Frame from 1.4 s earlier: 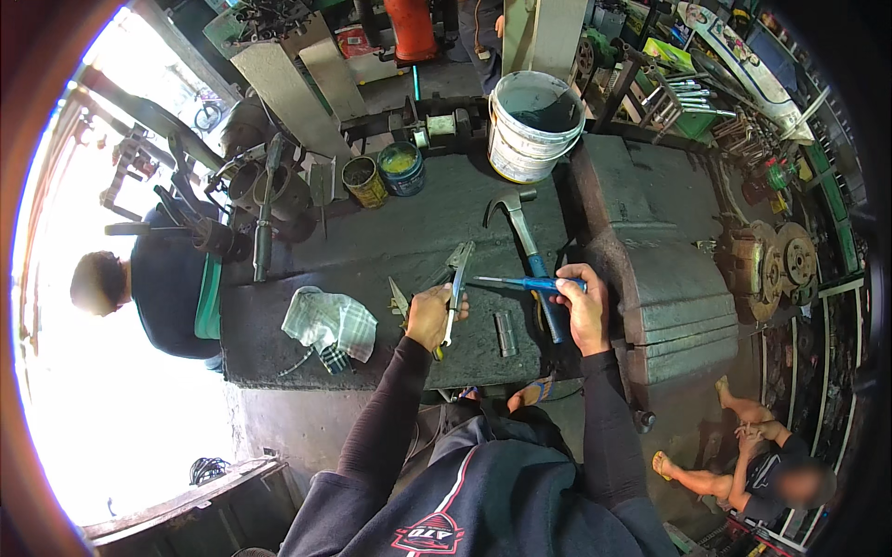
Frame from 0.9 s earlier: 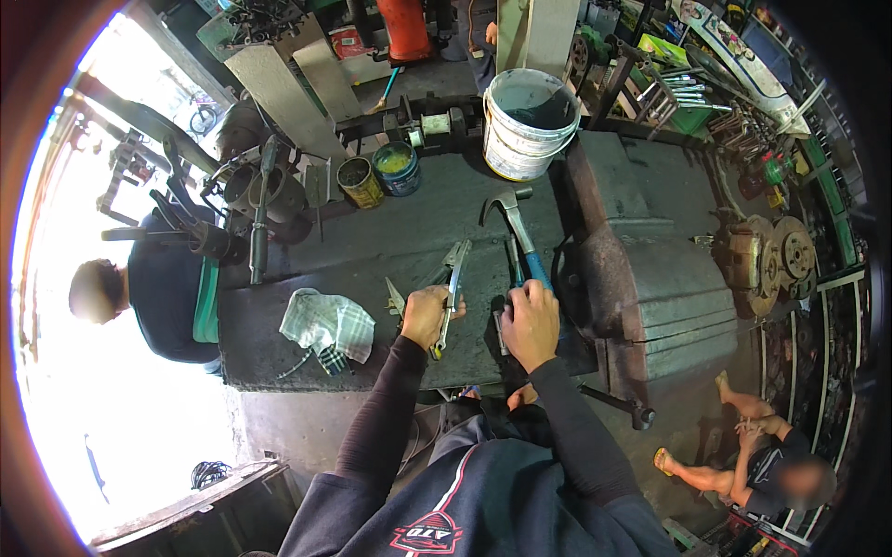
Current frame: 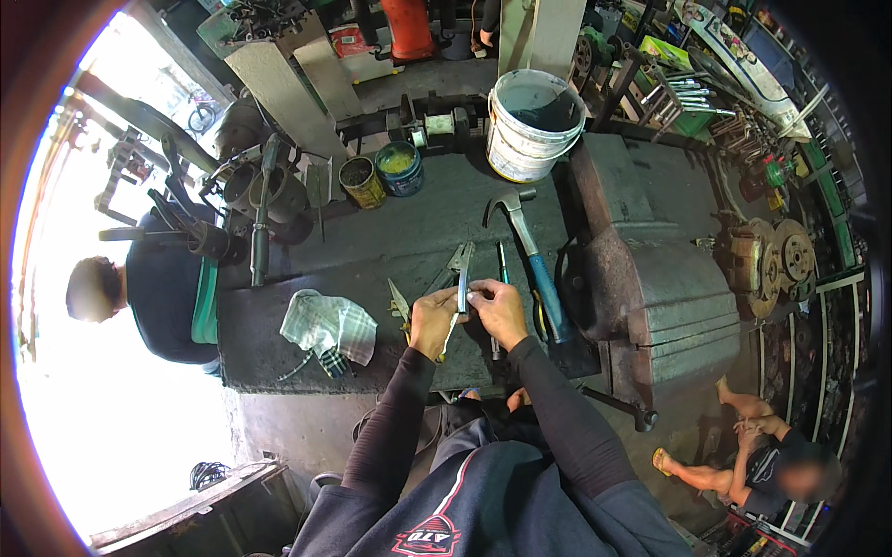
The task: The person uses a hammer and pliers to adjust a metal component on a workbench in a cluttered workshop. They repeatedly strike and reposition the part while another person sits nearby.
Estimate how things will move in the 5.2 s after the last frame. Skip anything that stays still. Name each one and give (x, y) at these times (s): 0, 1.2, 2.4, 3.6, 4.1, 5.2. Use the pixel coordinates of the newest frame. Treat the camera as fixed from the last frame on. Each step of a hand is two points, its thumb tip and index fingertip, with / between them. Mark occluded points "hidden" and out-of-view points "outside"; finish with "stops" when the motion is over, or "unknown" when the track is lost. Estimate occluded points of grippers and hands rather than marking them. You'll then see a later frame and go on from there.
metal spring clamp with one black grip: (460, 274) (486, 280) (507, 278) (500, 249) (493, 267) (472, 281)
small silver wrench: (449, 331) (461, 323) (468, 318) stops
left hand: (457, 296)/(463, 289) (462, 303)/(464, 299) (455, 283)/(458, 267) (476, 274)/(504, 270) (478, 272)/(492, 280) (478, 282)/(479, 281)
right hand: (469, 295)/(471, 286) (510, 294)/(496, 288) (531, 303)/(518, 292) (526, 290)/(528, 262) (529, 276)/(519, 278) (498, 290)/(504, 280)

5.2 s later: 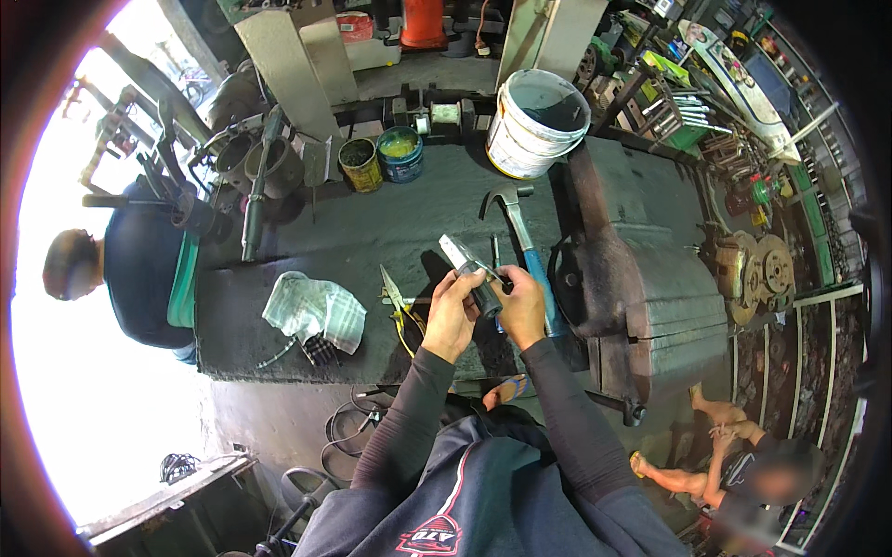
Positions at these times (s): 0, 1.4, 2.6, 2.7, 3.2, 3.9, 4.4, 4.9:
metal spring clamp with one black grip: (471, 270) (446, 266) (408, 234) (404, 236) (402, 232) (396, 241) stops
left hand: (477, 272)/(477, 270) (469, 291)/(459, 252) (405, 232)/(403, 239) (400, 243)/(392, 244) (390, 253)/(372, 237) (352, 306)/(350, 296) (395, 480)/(392, 475) (376, 509)/(383, 510)
right hand: (493, 282)/(498, 272) (487, 264)/(474, 264) (467, 248)/(460, 254) (466, 250)/(460, 254) (478, 259)/(470, 246) (494, 367)/(471, 365) (433, 417)/(426, 420) (290, 205)/(301, 221)

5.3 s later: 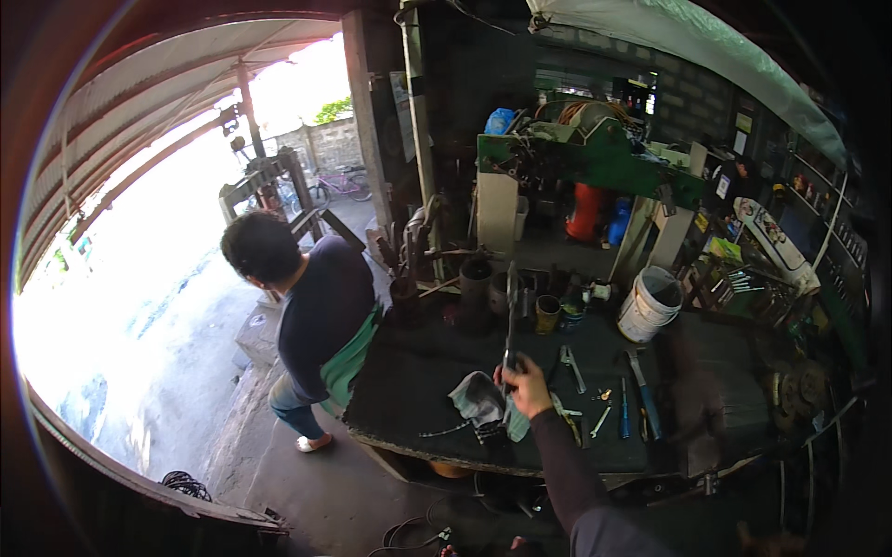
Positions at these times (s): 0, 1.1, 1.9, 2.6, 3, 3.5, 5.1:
left hand: outside outside outside (400, 528)/(398, 535) (417, 530)/(416, 534) (493, 535)/(487, 539) unknown
right hand: (502, 370)/(506, 359) (501, 331)/(505, 330) (516, 359)/(514, 363) outside outside outside outside

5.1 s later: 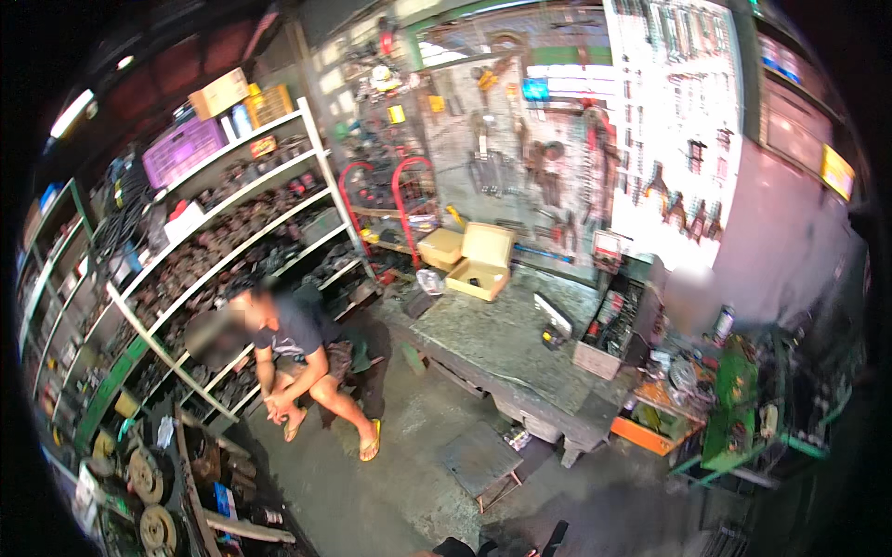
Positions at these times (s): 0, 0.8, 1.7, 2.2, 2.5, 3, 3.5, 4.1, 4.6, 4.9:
long flat metal file: hidden hidden hidden (112, 484) (102, 468) (81, 452) outside hidden hidden hidden
right hand: outside (360, 478)/(364, 476) (129, 480)/(127, 481) (116, 481)/(110, 477) (95, 454)/(91, 449) (97, 444)/(95, 442) outside unknown

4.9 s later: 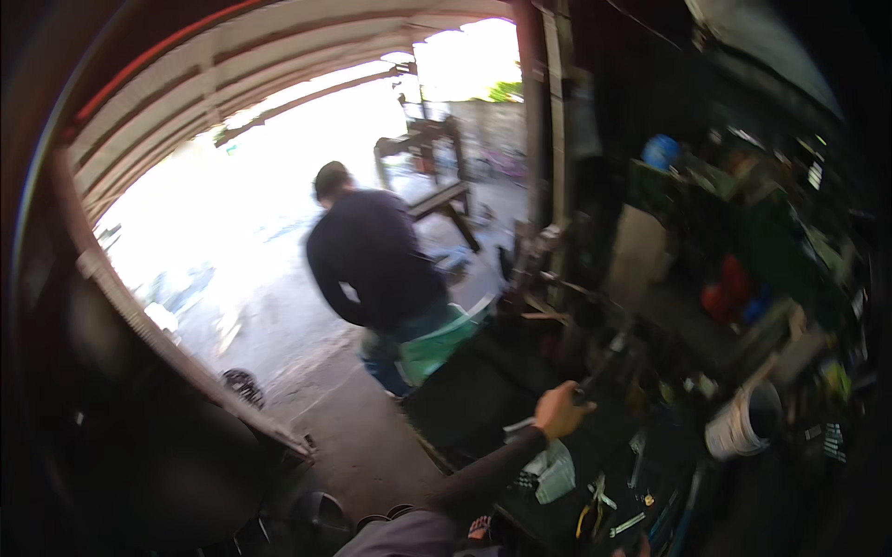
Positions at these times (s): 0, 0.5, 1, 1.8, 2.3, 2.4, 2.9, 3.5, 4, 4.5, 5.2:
large soldering iron with dark handle: (596, 373) (586, 383) (586, 389) (583, 393) (586, 389) (585, 392) (588, 392) (595, 397) (592, 391) stops
long flat metal file: (658, 494) (632, 418) (614, 356) (614, 379) (616, 341) (616, 373) (620, 364) (636, 379) (625, 351) (621, 356) (619, 341)
left hand: (591, 404)/(575, 394) (573, 422)/(554, 413) (572, 428)/(565, 423) (571, 434)/(566, 426) (574, 436)/(570, 429) (574, 434)/(568, 429) (575, 433)/(567, 428) (581, 434)/(571, 427) (575, 426)/(563, 425) stops
right hand: (617, 552)/(638, 531) (628, 461)/(638, 440) (620, 410)/(623, 382) (617, 412)/(620, 382) (621, 393)/(624, 364) (620, 407)/(623, 378) (624, 409)/(627, 379) (629, 417)/(634, 391) (625, 393)/(628, 369) (625, 401)/(629, 369) (618, 394)/(623, 364)

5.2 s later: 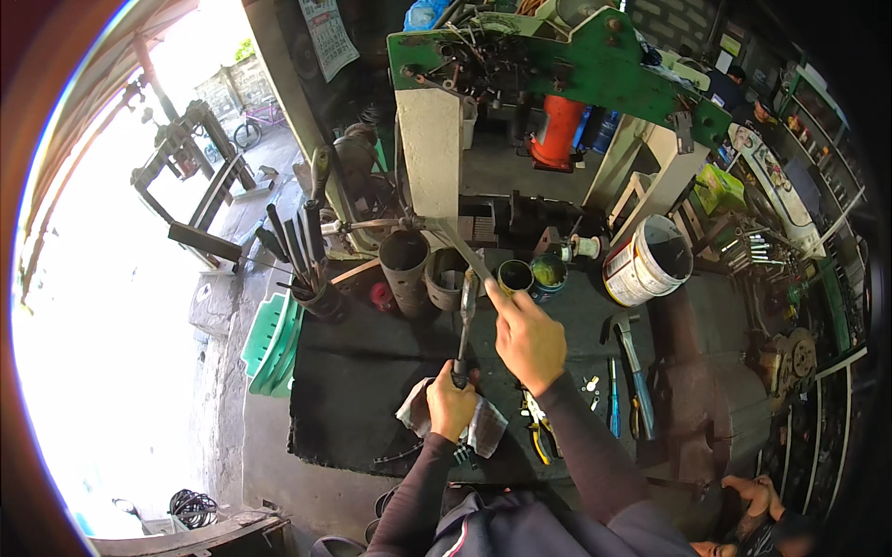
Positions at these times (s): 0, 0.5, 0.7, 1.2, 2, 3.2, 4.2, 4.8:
large soldering iron with dark handle: (466, 329) (461, 336) (460, 329) (462, 328) (462, 335) (459, 321) (491, 328) hidden
long flat metal file: (472, 260) (473, 293) (459, 264) (463, 260) (472, 294) (539, 282) (782, 417) (764, 440)
left hand: (474, 373)/(460, 373) (473, 381)/(460, 381) (478, 380)/(462, 384) (481, 384)/(466, 386) (475, 385)/(463, 383) (471, 381)/(453, 380) (539, 407)/(528, 397) (739, 447)/(743, 432)
right hand: (503, 321)/(491, 288) (508, 332)/(490, 301) (508, 312)/(489, 284) (512, 303)/(490, 280) (512, 329)/(490, 306) (557, 323)/(552, 300) (755, 469)/(756, 455) (758, 461)/(762, 452)

